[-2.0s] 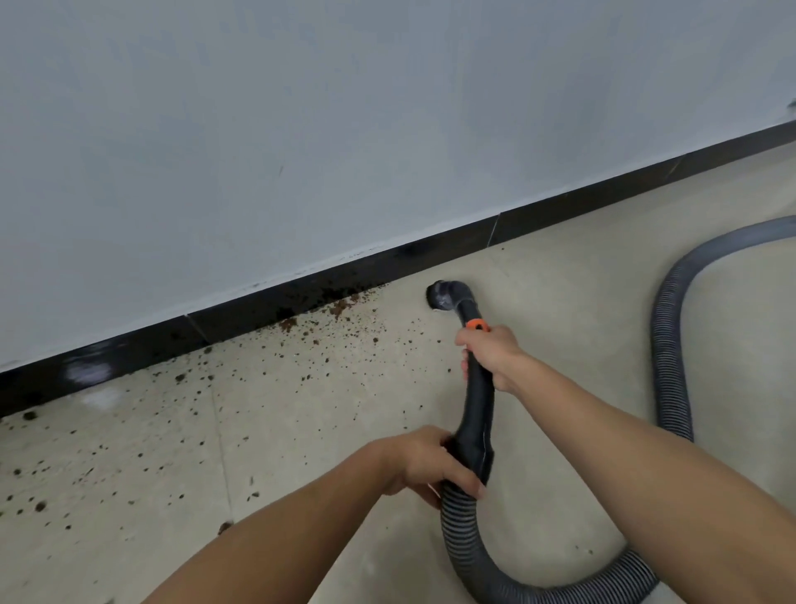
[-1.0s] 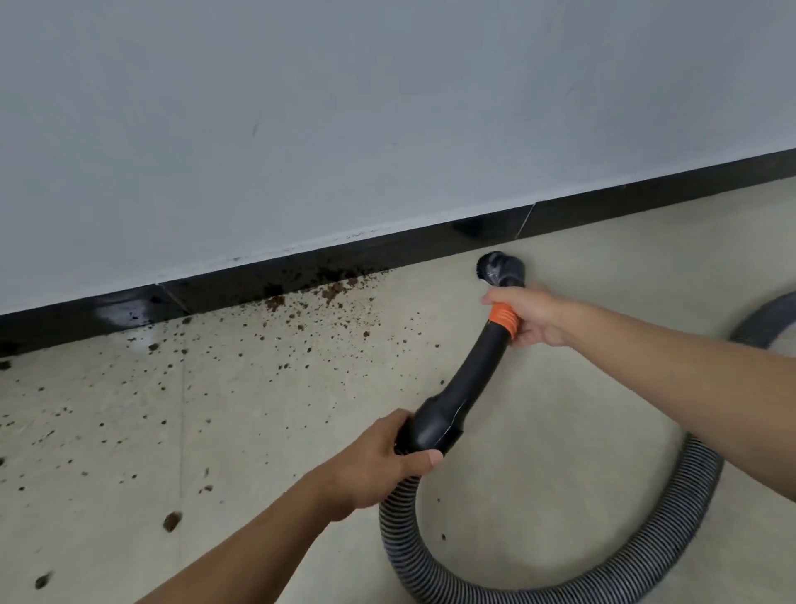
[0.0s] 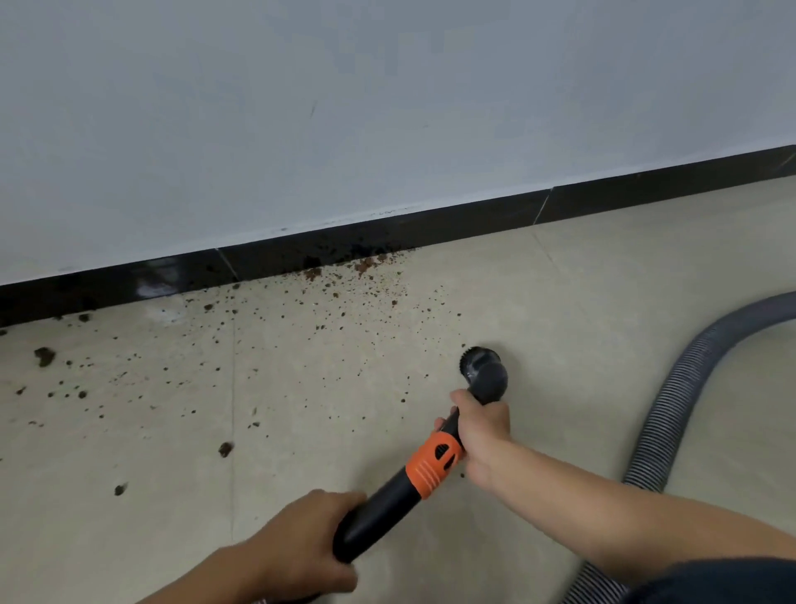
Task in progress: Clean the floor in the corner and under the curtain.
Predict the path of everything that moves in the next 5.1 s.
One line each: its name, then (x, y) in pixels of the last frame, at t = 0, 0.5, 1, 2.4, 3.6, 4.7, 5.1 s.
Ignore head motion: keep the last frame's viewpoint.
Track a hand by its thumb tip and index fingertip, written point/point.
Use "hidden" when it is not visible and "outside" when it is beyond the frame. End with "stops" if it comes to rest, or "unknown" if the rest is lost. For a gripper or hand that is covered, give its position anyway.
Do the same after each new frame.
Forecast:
vacuum hose with black and orange handle and brush nozzle: (412, 483) (388, 412) (291, 456) (331, 386) (369, 307) (406, 315) (287, 376)
left hand: (352, 570)/(353, 537) (339, 477)/(342, 459) (260, 477)/(272, 469) (307, 420)/(307, 401) (323, 352)/(311, 343) (349, 364)/(338, 355) (250, 447)/(239, 442)
right hand: (448, 398)/(458, 400) (472, 365)/(456, 337) (427, 488)/(432, 462) (411, 341)/(394, 318) (414, 277)/(404, 246) (448, 286)/(434, 262) (343, 319)/(324, 296)

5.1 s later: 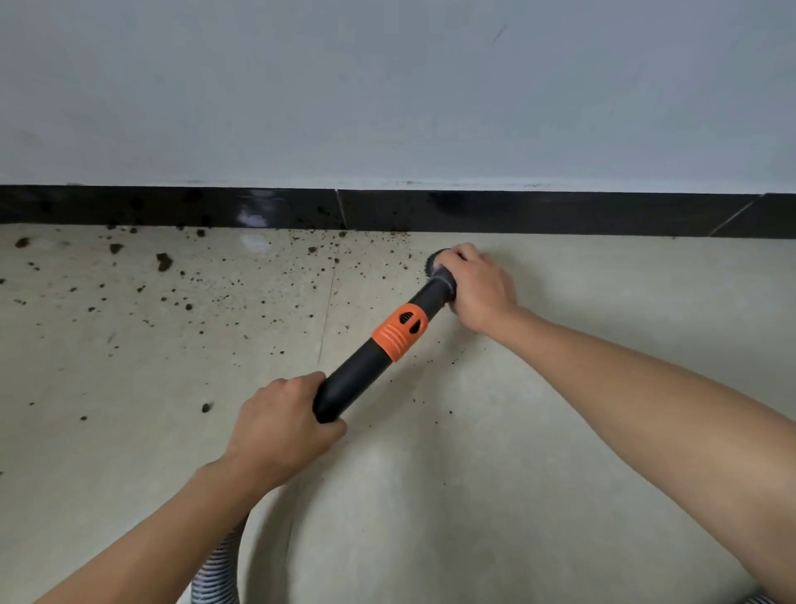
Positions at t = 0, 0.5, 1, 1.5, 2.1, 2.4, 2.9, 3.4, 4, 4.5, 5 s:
vacuum hose with black and orange handle and brush nozzle: (383, 346) (399, 323) (443, 300) (656, 289) (450, 374) (385, 441) (272, 549) (310, 500) (405, 411) (364, 403) (365, 337)
left hand: (337, 414)/(327, 405) (352, 382)/(343, 374) (397, 351)/(390, 345) (583, 324)/(589, 289) (391, 439)/(379, 420) (290, 520)/(296, 492) (212, 595)/(225, 575) (252, 546)/(247, 530) (311, 489)/(306, 460) (273, 475)/(261, 451) (290, 393)/(284, 377)
right hand: (451, 298)/(436, 267) (455, 287)/(448, 250) (499, 269)/(496, 234) (713, 278)/(711, 246) (527, 330)/(523, 296) (481, 395)/(484, 359) (407, 545)/(411, 509) (408, 479)/(394, 449) (476, 379)/(463, 355) (436, 366)/(424, 341) (426, 311)/(413, 285)

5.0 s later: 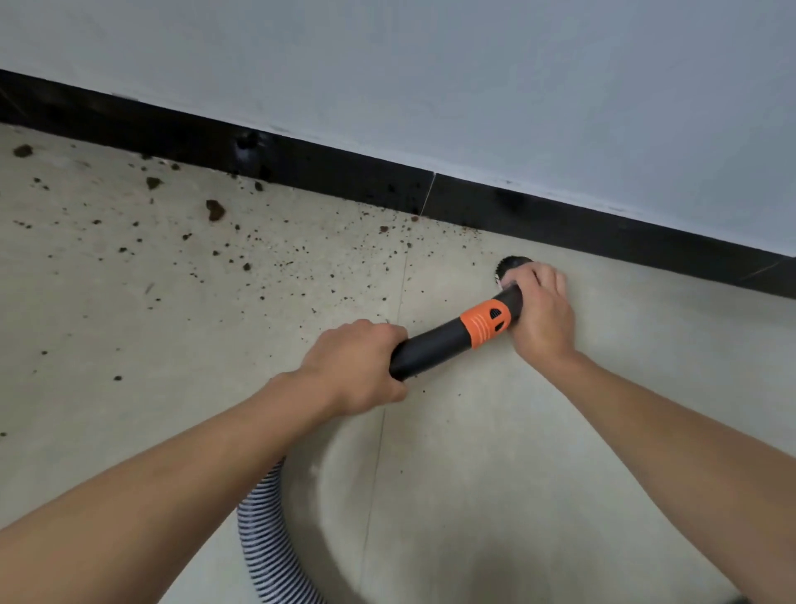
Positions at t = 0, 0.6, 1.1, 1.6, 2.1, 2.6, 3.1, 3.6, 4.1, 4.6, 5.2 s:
vacuum hose with black and orange handle and brush nozzle: (466, 331) (444, 293) (347, 291) (414, 337) (411, 313) (347, 307) (302, 540) (178, 567) (301, 477) (338, 376) (295, 433)
left hand: (402, 379)/(399, 362) (390, 339)/(383, 322) (305, 357)/(286, 347) (360, 410)/(342, 396) (356, 378)/(343, 362) (292, 386)/(271, 372) outside/(218, 587) outside (223, 531)/(228, 517) (256, 445)/(261, 422) (259, 506)/(252, 472)
right hand: (510, 313)/(504, 285) (478, 266)/(472, 243) (380, 256)/(368, 226) (449, 297)/(444, 271) (440, 279)/(435, 252) (391, 272)/(384, 249) (415, 484)/(413, 471) (326, 506)/(317, 487) (413, 452)/(405, 440) (412, 344)/(409, 333) (395, 372)/(380, 360)

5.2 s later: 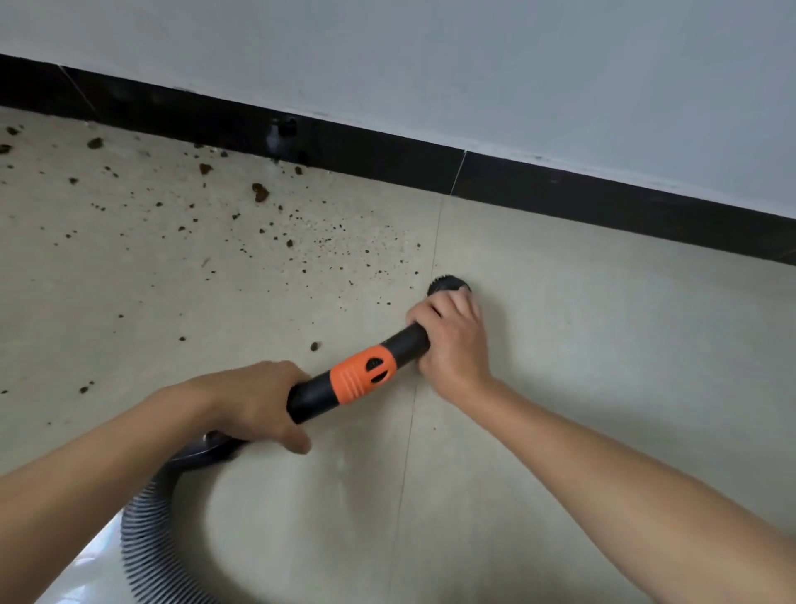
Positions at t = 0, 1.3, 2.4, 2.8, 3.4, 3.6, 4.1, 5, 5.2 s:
vacuum hose with black and orange handle and brush nozzle: (338, 386) (312, 277) (208, 400) (269, 282) (294, 248) (270, 241) (344, 290) (229, 442) (303, 472)
left hand: (310, 444)/(303, 416) (270, 349)/(262, 326) (177, 469)/(163, 455) (214, 366)/(207, 336) (240, 347)/(233, 314) (222, 352)/(217, 311) (310, 415)/(290, 381) (183, 328)/(173, 341) (257, 335)/(242, 335)
right hand: (429, 336)/(415, 325) (366, 243)/(352, 227) (317, 343)/(301, 331) (332, 244)/(321, 234) (342, 215)/(328, 200) (321, 207)/(310, 191) (353, 235)/(356, 253) (182, 475)/(205, 429) (272, 547)/(284, 493)

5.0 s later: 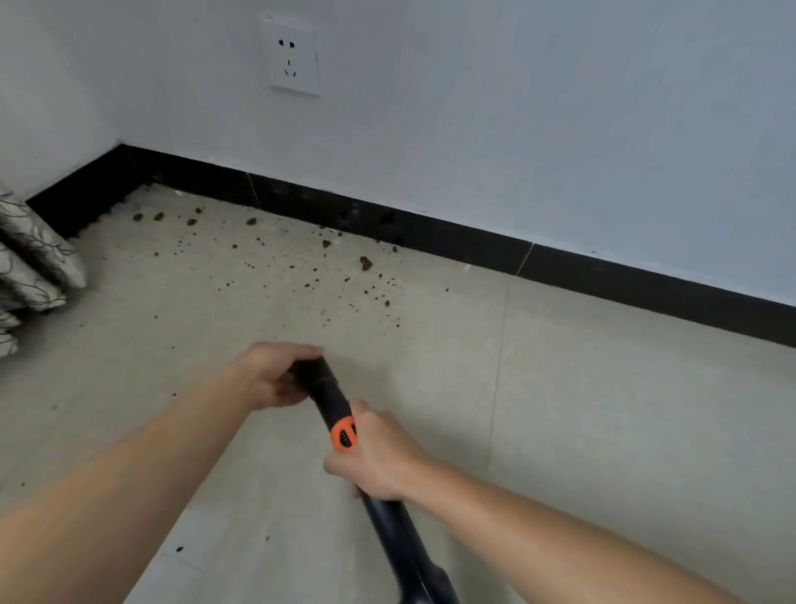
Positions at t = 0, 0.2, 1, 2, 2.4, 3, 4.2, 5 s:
vacuum hose with black and orange handle and brush nozzle: (353, 448) (408, 482) (516, 357) (507, 362) (470, 328) (324, 416) (338, 371) (394, 319)
left hand: (328, 355)/(312, 366) (374, 368)/(357, 368) (431, 327)/(431, 295) (420, 339)/(418, 310) (417, 301)/(412, 266) (242, 416)/(228, 373) (284, 355)/(272, 309) (351, 298)/(344, 257)
right hand: (329, 463)/(341, 433) (394, 532)/(399, 493) (527, 372)/(522, 356) (507, 376)/(504, 361) (468, 336)/(459, 301) (334, 415)/(299, 381) (353, 368)/(331, 331) (401, 323)/(390, 285)

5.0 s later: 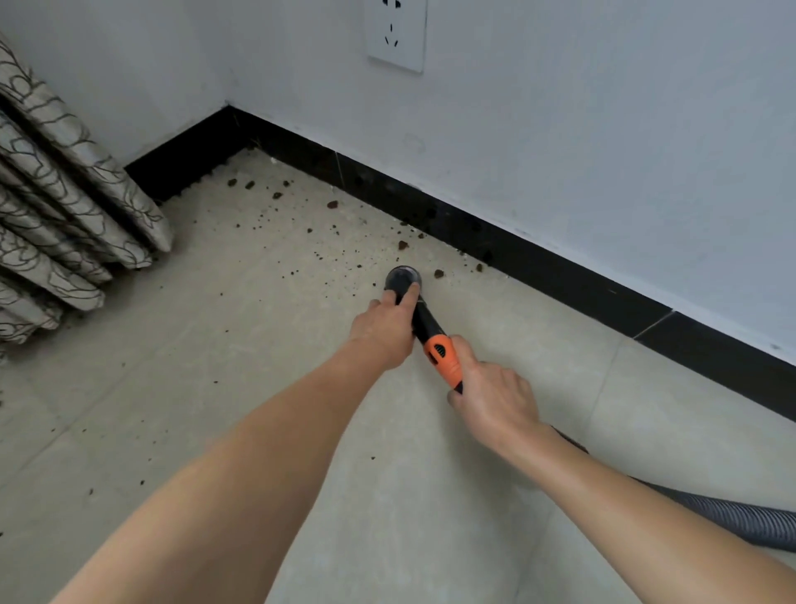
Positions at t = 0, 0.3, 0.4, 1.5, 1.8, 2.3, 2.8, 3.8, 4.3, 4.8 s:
vacuum hose with black and orange handle and brush nozzle: (450, 370) (518, 368) (498, 362) (560, 356) (569, 350) (488, 293) (441, 273) (457, 356) (512, 345) (451, 306)
left hand: (408, 328)/(412, 276) (475, 321)/(484, 270) (458, 314)/(464, 267) (502, 301)/(501, 262) (502, 304)/(502, 260) (427, 262)/(431, 223) (387, 247)/(390, 206) (384, 293)/(390, 276) (444, 286)/(459, 257) (390, 283)/(397, 235)
right hand: (456, 380)/(454, 330) (519, 377)/(524, 326) (502, 371)/(505, 323) (554, 363)/(554, 314) (557, 357)/(558, 301) (476, 306)/(476, 259) (430, 282)/(426, 239) (445, 362)/(443, 304) (498, 352)/(502, 293) (443, 311)/(440, 264)

